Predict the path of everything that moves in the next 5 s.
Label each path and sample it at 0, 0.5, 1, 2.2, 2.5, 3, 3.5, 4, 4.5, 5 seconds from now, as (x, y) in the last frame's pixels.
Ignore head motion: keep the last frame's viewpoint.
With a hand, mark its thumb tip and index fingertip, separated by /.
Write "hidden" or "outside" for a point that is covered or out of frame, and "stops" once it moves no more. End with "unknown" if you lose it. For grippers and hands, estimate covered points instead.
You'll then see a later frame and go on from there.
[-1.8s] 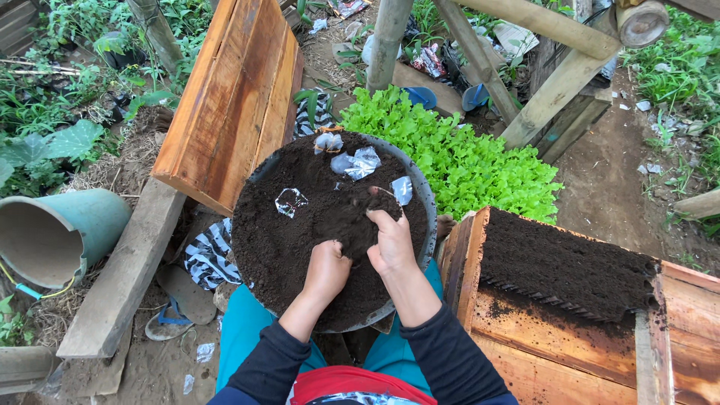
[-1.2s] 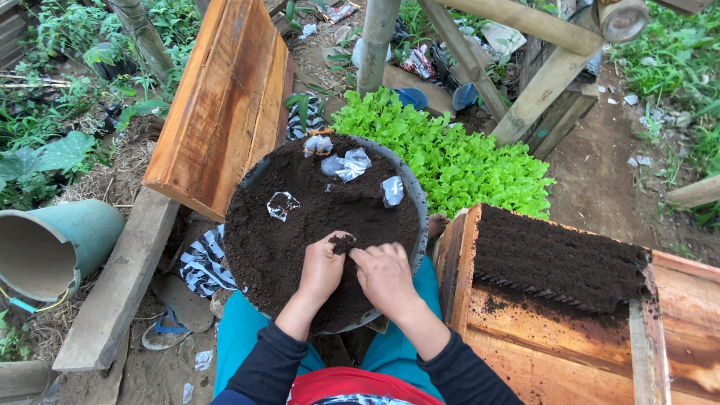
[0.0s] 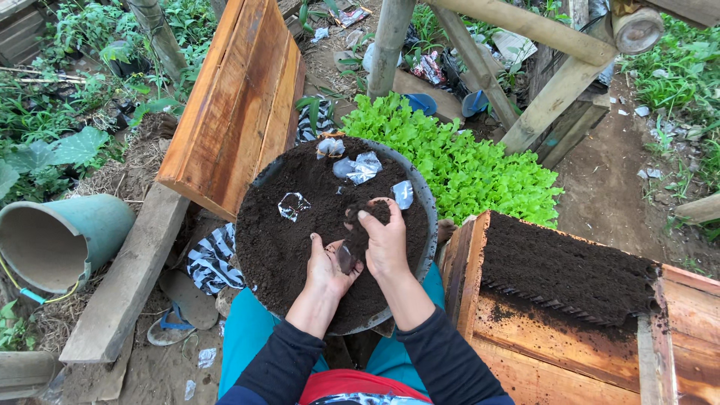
small clear plastic seedling bag: (344, 258) (352, 249) (607, 295) hidden hidden hidden hidden hidden hidden hidden
small clear plastic seedling bag: hidden hidden hidden hidden hidden (401, 197) (387, 228) (393, 243) (375, 256) (359, 258)
left hand: (313, 233)/(347, 240) (317, 226)/(349, 234) (328, 228)/(331, 232) (331, 248)/(321, 258) (334, 249)/(322, 260) (345, 246)/(341, 255) (357, 242)/(360, 236) (349, 240)/(345, 238) (367, 251)/(371, 258) (352, 246)/(361, 256)
right hand: (357, 213)/(369, 202) (361, 250)/(369, 236) (608, 295)/(618, 296) (417, 216)/(417, 216) (394, 212)/(394, 213) (399, 213)/(399, 215) (399, 232)/(402, 230) (403, 238)/(402, 240) (383, 249)/(381, 257) (366, 264)/(366, 261)

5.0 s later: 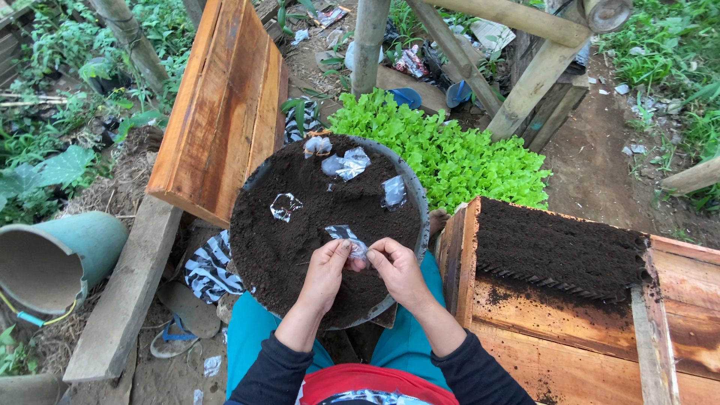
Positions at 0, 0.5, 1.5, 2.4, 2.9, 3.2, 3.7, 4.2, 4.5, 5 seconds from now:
small clear plastic seedling bag: (358, 252) (346, 263) (330, 260) (340, 249) (332, 258) (328, 252) (336, 256) (328, 254) (321, 251) (335, 250)
left hand: (350, 241)/(359, 251) (345, 262)/(346, 241) (324, 252)/(328, 243) (339, 249)/(355, 244) (324, 227)/(330, 243) (317, 221)/(325, 234) (306, 234)/(331, 241) (309, 229)/(322, 236) (304, 227)/(319, 242) (304, 227)/(326, 237)
right hand: (364, 257)/(365, 255) (360, 262)/(358, 258) (350, 208)/(350, 193) (360, 267)/(355, 266) (340, 259)/(347, 253) (341, 283)/(348, 252) (345, 209)/(354, 198) (346, 250)/(332, 239) (340, 253)/(337, 234) (342, 222)/(346, 205)

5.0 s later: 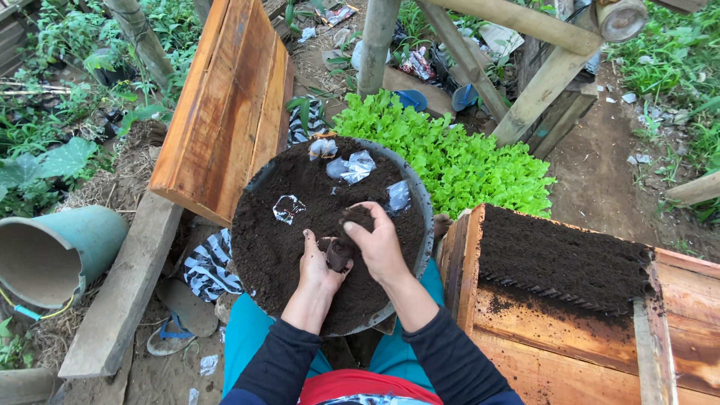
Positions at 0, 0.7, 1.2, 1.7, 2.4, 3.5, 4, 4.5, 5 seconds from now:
small clear plastic seedling bag: (338, 254) (548, 259) (639, 318) hidden hidden hidden hidden hidden hidden
small clear plastic seedling bag: (376, 208) (376, 208) (376, 208) (376, 208) (379, 237) (356, 249) (351, 256) (323, 247) (348, 258)
left hand: (307, 229)/(329, 241) (346, 229)/(354, 236) (330, 238)/(330, 244) (330, 246)/(321, 240) (330, 255)/(327, 257) (357, 248)/(359, 256) (345, 254)/(348, 246) (311, 238)/(320, 234) (343, 259)/(349, 256)
right hand: (346, 227)/(351, 209) (546, 260)/(556, 258) (633, 316)/(642, 319) (575, 254)/(579, 250) (374, 247)/(372, 239) (361, 254)/(362, 245) (358, 260)/(355, 255) (326, 258)/(326, 245) (363, 211)/(368, 196)

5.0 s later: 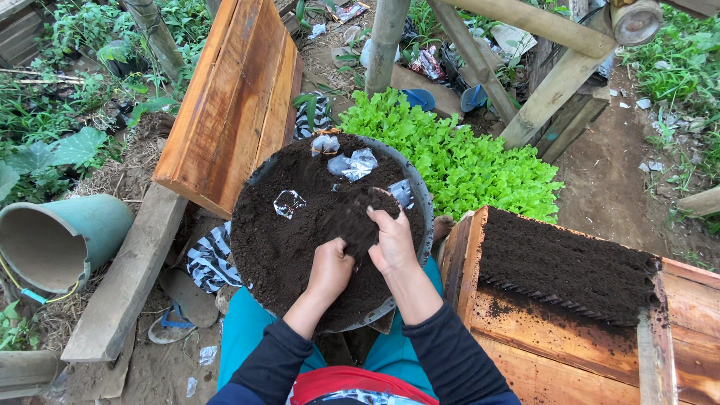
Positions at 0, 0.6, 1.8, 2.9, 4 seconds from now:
small clear plastic seedling bag: (350, 254) (347, 244) (347, 243) (339, 249) (519, 238)
left hand: (345, 255)/(351, 253) (349, 243)/(358, 246) (350, 246)/(361, 234) (309, 221)/(339, 237) (368, 237)/(369, 232)
right hand: (367, 208)/(371, 193) (374, 254)/(361, 251) (369, 250)/(357, 245) (359, 209)/(367, 198) (514, 249)/(521, 241)

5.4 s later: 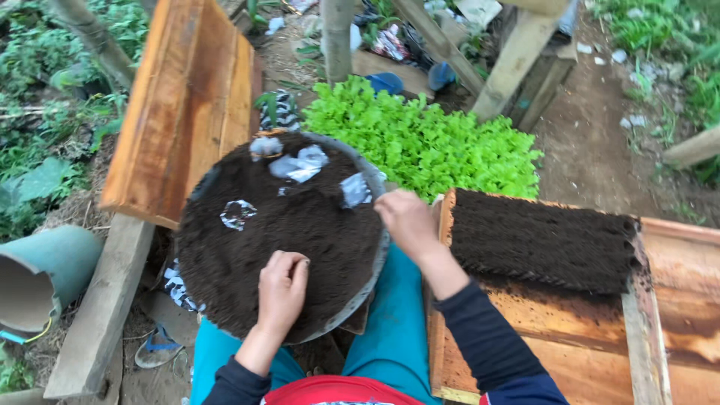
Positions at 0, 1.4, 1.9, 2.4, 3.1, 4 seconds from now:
small clear plastic seedling bag: hidden (299, 270) (261, 263) (275, 259) (298, 255) (273, 260)
left hand: (301, 263)/(304, 261) (293, 262)/(299, 266) (251, 257)/(255, 244) (270, 253)/(277, 241) (296, 263)/(306, 255) (262, 228)/(274, 245)
right hand: (380, 204)/(380, 204) (301, 283)/(297, 260) (275, 237)/(289, 212) (299, 208)/(298, 200) (300, 233)/(302, 215) (298, 292)/(308, 265)

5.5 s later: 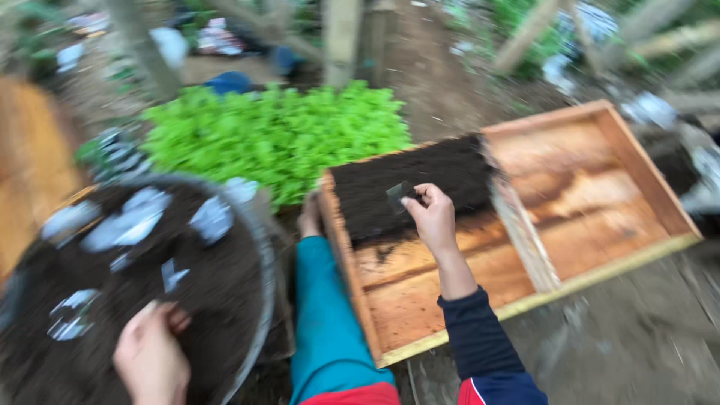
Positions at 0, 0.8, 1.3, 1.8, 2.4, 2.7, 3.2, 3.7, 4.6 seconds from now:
small clear plastic seedling bag: (402, 197) (497, 193) (495, 191) hidden hidden hidden hidden hidden hidden
small clear plastic seedling bag: (172, 275) (172, 275) (172, 275) (172, 275) (172, 275) (189, 280) (218, 288) (211, 304) (200, 321)
right hand: (405, 201)/(411, 196) (498, 199)/(491, 193) (487, 194)/(505, 194) (463, 183)/(481, 185) (205, 259)/(203, 257) (204, 306)/(204, 297) (220, 270)/(220, 281) (210, 313)/(215, 310) (202, 340)/(191, 325)

